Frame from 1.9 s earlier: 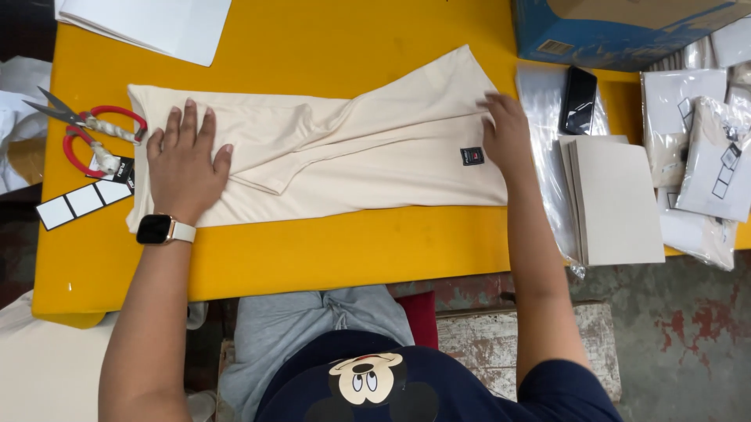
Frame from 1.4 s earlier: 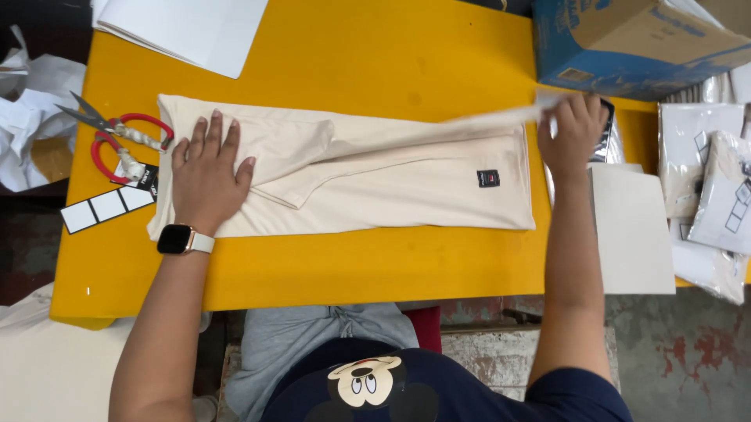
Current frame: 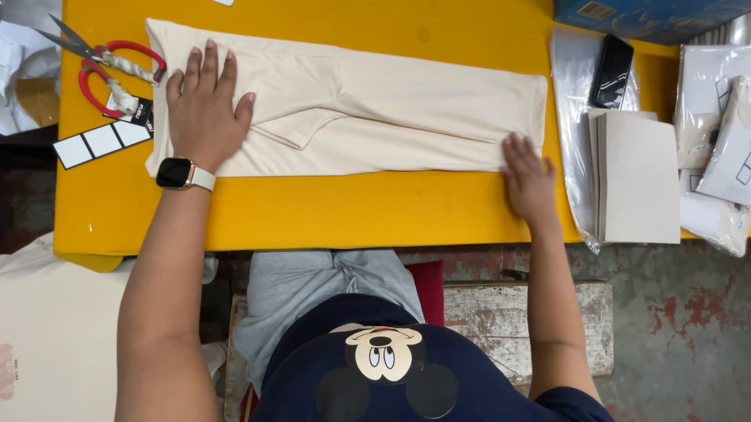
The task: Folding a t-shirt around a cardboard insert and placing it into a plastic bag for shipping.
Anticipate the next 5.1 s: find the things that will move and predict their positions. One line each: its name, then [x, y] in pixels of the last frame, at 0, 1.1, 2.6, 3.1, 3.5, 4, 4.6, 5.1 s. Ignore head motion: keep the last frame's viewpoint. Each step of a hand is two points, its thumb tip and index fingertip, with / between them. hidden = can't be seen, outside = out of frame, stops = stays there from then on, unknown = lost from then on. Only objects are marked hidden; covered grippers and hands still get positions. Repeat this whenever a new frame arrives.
cream t-shirt with hang tags: [346, 114] [350, 114] [420, 145] [410, 132] [414, 135] [420, 130] [416, 126] [439, 97]
left hand: [250, 95]/[230, 54] [260, 107]/[256, 81] [342, 111]/[348, 107] [365, 54]/[358, 47] [370, 55]/[381, 52] [386, 67]/[357, 81] [364, 54]/[358, 49] outside
right hand: [504, 166]/[504, 138] [504, 112]/[530, 94] [499, 138]/[500, 130] [465, 70]/[468, 75] [460, 79]/[467, 70] [471, 90]/[475, 87] [471, 75]/[476, 85] [527, 17]/[554, 1]

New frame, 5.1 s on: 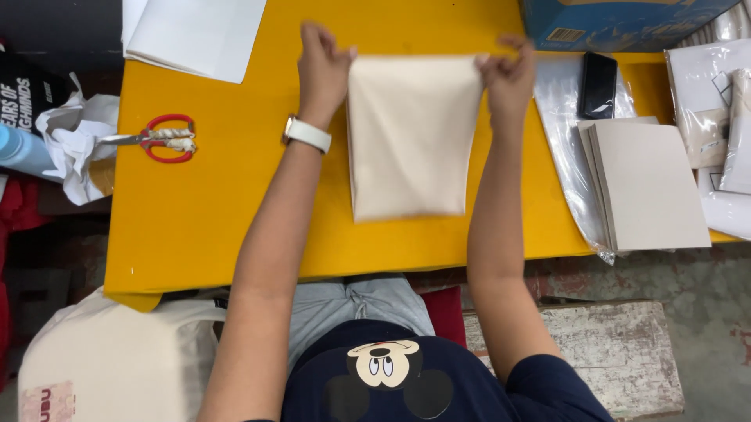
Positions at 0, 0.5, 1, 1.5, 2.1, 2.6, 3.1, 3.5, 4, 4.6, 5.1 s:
cream t-shirt with hang tags: [411, 135] [431, 151] [425, 172] [423, 156] [411, 146] [405, 139] [407, 142] [407, 139] [409, 137] [404, 142] [405, 146]
left hand: [351, 51]/[329, 42] [383, 191]/[368, 177] [398, 219]/[409, 203] [410, 192]/[409, 195] [382, 201]/[389, 202] [453, 178]/[451, 176] [455, 171]/[449, 171] [454, 174]/[451, 173] [420, 222]/[418, 213] [370, 216]/[374, 215] [370, 219]/[371, 210]
right hand: [480, 57]/[500, 41] [503, 183]/[522, 161] [442, 252]/[433, 238] [402, 217]/[404, 210] [388, 197]/[391, 192] [446, 179]/[449, 174] [476, 190]/[472, 197] [477, 188]/[480, 189] [448, 214]/[443, 207] [380, 197]/[381, 191] [465, 196]/[466, 193]

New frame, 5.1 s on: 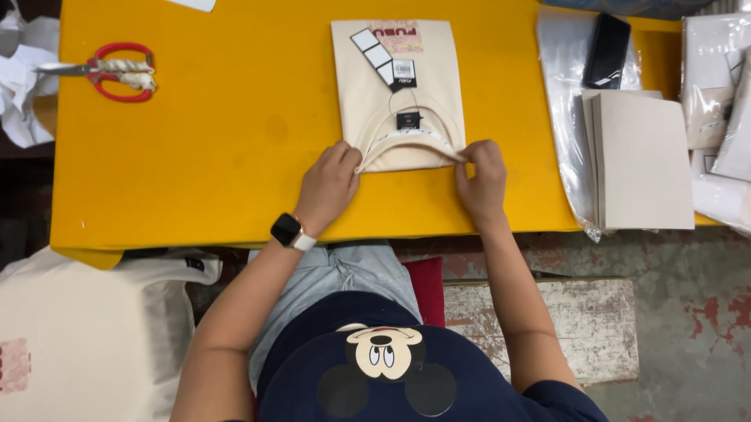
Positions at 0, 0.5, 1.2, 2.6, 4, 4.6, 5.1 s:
cream t-shirt with hang tags: [399, 96] [402, 96] [413, 101] [417, 91] [419, 90] [422, 93] [426, 97]
folded stack of white paper: [194, 4] [194, 4] [194, 4] outside outside outside outside
left hand: [355, 177]/[357, 167] [408, 145]/[396, 94] [426, 173]/[424, 151] outside outside outside outside
right hand: [459, 158]/[461, 155] [432, 155]/[430, 121] [442, 138]/[436, 136] [445, 142]/[456, 131] [446, 138]/[456, 129] [448, 140]/[457, 132] [455, 141]/[464, 129]

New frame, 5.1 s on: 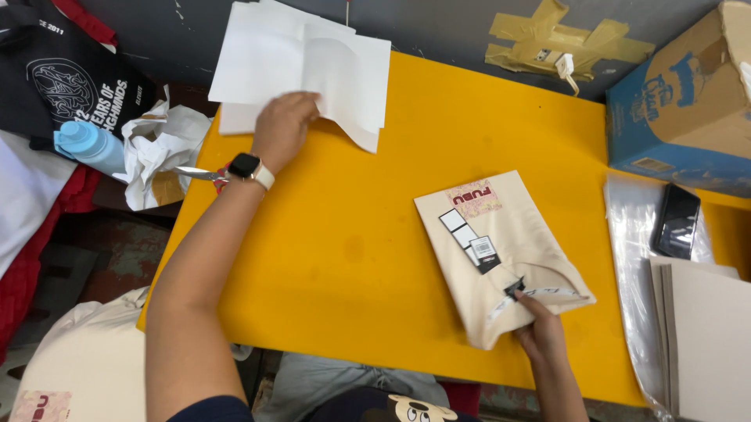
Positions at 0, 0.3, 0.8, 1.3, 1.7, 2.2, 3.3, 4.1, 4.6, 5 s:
cream t-shirt with hang tags: [498, 254] [614, 301] [510, 316] [488, 305] [479, 309] [479, 309] [507, 340] [491, 326] stops
white paper sheet: [305, 73] [387, 208] [427, 252] [420, 245] [415, 243] [410, 226] [454, 283] [464, 258] [466, 253] [465, 262]
left hand: [303, 118]/[315, 117] [359, 252]/[369, 252] [396, 262]/[408, 237] [394, 263]/[407, 238] [395, 237]/[398, 210] [370, 214]/[360, 200] [484, 356]/[489, 350] [442, 271]/[461, 247] [457, 288]/[461, 262] [456, 292]/[472, 263]
right hand: [517, 292]/[526, 278] [633, 351]/[618, 325] [557, 351]/[554, 328] [532, 335]/[532, 310] [547, 349]/[607, 328] [499, 339]/[496, 328] [472, 322]/[479, 305] [468, 292]/[482, 263] [452, 263]/[445, 234] [531, 250]/[539, 228]

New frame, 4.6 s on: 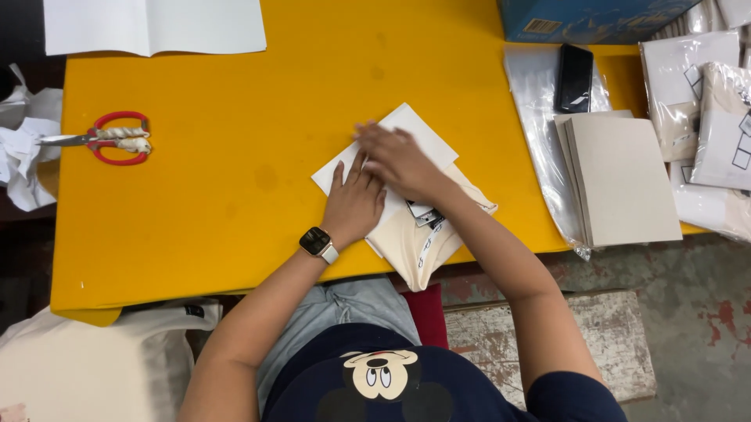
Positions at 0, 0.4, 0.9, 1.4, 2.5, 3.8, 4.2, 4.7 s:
cream t-shirt with hang tags: [419, 217] [415, 218] [392, 210] stops
clear plastic bag: hidden hidden [540, 115] [547, 84] [301, 36] [345, 26] [357, 39] [379, 65]
left hand: [383, 192]/[383, 168] [381, 195]/[389, 163] [368, 180]/[388, 157] [369, 182]/[391, 160] [343, 94]/[329, 75] [330, 73]/[339, 62] [349, 78]/[359, 65] [343, 128]/[361, 127]
right hand: [363, 163]/[352, 139] [441, 135]/[447, 115] [493, 78]/[526, 57] [562, 50]/[569, 56] [357, 113]/[354, 110] [390, 80]/[400, 59] [414, 90]/[425, 79] [431, 147]/[421, 126]

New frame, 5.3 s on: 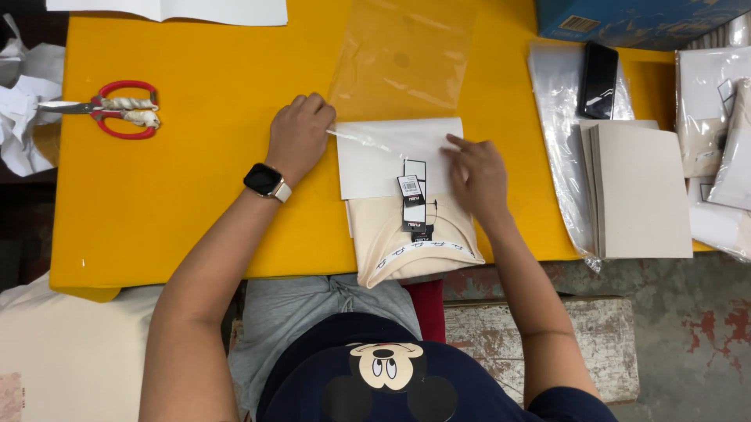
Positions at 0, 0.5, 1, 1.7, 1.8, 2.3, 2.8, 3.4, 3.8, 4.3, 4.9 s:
clear plastic bag: [401, 68] outside [393, 18] [413, 58] [413, 59] [419, 56] [426, 29] outside outside [384, 20] [407, 48]
left hand: [321, 121]/[327, 122] outside [359, 76]/[371, 75] [350, 110]/[352, 114] [344, 117]/[348, 119] [360, 133]/[375, 102] [417, 107]/[412, 79] [362, 19]/outside outside [388, 79]/[395, 71] [381, 108]/[389, 99]
right hand: [454, 161]/[442, 151] [471, 26]/[457, 25] [470, 74]/[458, 70] [456, 153]/[445, 130] [455, 161]/[444, 139] [470, 123]/[474, 115] [461, 87]/[483, 64] [446, 7]/outside outside [453, 72]/[448, 64] [456, 133]/[445, 113]

